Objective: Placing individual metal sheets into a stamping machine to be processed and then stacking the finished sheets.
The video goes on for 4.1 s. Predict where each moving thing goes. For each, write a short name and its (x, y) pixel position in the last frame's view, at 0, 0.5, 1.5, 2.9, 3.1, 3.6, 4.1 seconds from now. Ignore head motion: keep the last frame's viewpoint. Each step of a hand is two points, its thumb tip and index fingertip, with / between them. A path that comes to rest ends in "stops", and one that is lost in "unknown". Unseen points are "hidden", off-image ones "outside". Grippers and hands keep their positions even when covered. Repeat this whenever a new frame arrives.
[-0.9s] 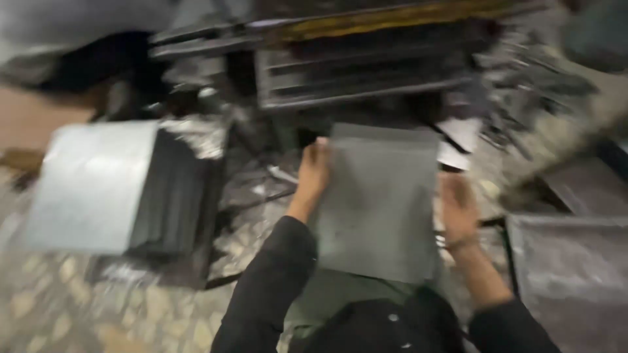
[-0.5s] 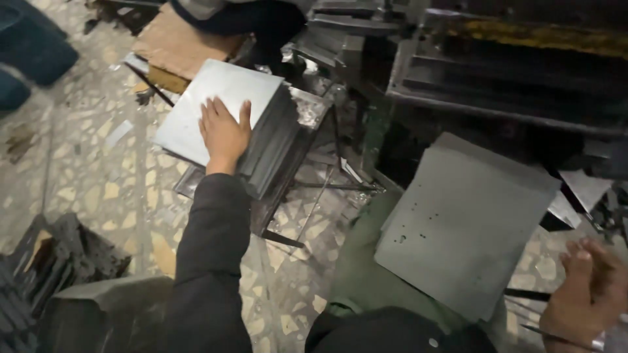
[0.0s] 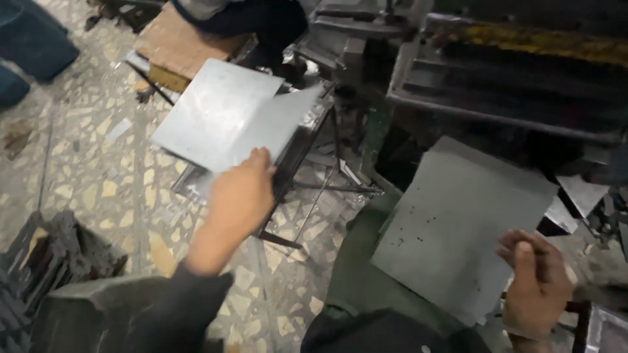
gray rectangular metal sheet: (269, 129) (477, 170) (517, 98) (539, 101) (545, 107) (570, 113) (449, 270)
gray rectangular metal sheet: (209, 111) (209, 111) (209, 111) (209, 111) (209, 111) (229, 126) (227, 121)
left hand: (267, 171)/(258, 149) (398, 167)/(404, 162) (447, 110)/(451, 116) (408, 128)/(403, 130) (260, 87)/(251, 84) (260, 174)/(244, 151) (254, 153)/(237, 147)
right hand: (523, 246)/(521, 235) (454, 262)/(451, 237) (512, 117)/(508, 129) (544, 109)/(539, 119) (546, 114)/(538, 118) (554, 144)/(540, 143) (467, 307)/(441, 314)

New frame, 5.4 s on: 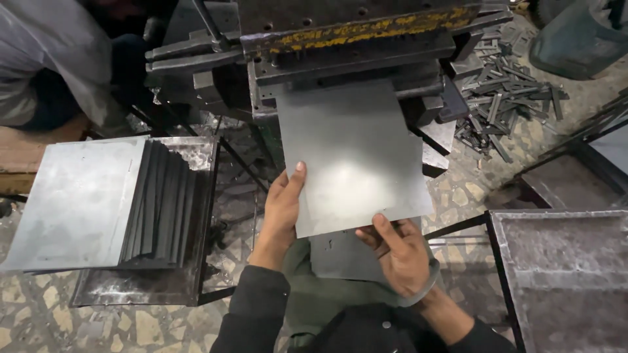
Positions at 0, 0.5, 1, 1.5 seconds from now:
gray rectangular metal sheet: (351, 157) (353, 153) (367, 159) (325, 209)
left hand: (298, 169)/(312, 169) (304, 180)/(315, 180) (305, 206)/(295, 184) (304, 238)/(302, 225)
right hand: (380, 218)/(370, 214) (379, 218)/(376, 221) (381, 241)/(375, 246) (393, 275)/(381, 259)

